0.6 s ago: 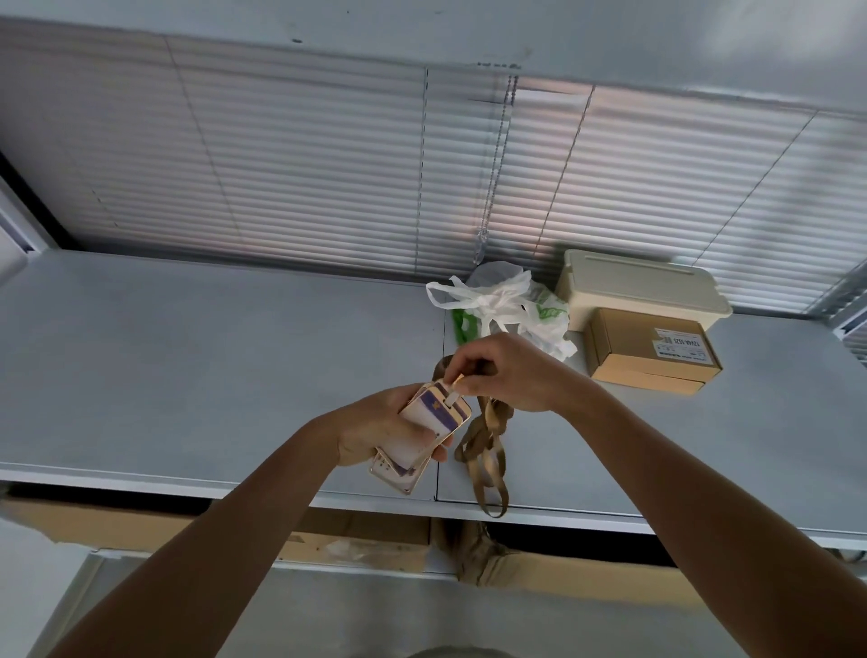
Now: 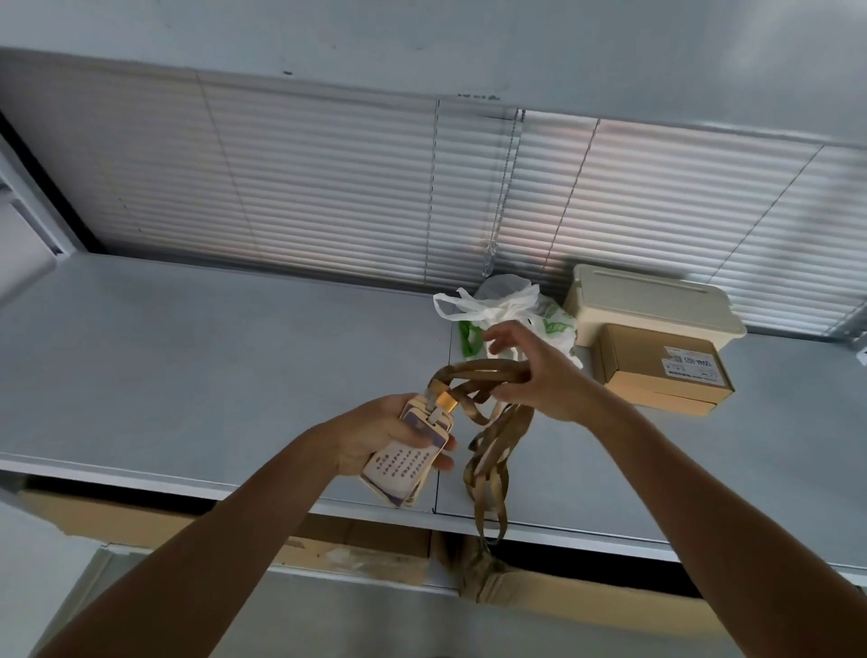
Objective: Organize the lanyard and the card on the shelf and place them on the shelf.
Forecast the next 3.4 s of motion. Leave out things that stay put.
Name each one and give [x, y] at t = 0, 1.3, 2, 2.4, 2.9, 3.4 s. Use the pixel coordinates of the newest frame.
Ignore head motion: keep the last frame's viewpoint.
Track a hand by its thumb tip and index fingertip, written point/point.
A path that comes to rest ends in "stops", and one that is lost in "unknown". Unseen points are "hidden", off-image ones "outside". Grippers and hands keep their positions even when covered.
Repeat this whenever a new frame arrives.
bunch of badge cards with brown lanyards: [423, 431] [370, 368] [355, 308] [383, 326] [398, 325] [395, 331]
left hand: [436, 443]/[450, 424] [374, 357]/[382, 365] [350, 310]/[362, 305] [388, 322]/[391, 321] [392, 317]/[380, 313] [389, 331]/[381, 317]
right hand: [491, 399]/[481, 341] [405, 351]/[391, 341] [394, 386]/[395, 374] [407, 423]/[409, 417] [414, 419]/[420, 405] [410, 427]/[418, 404]

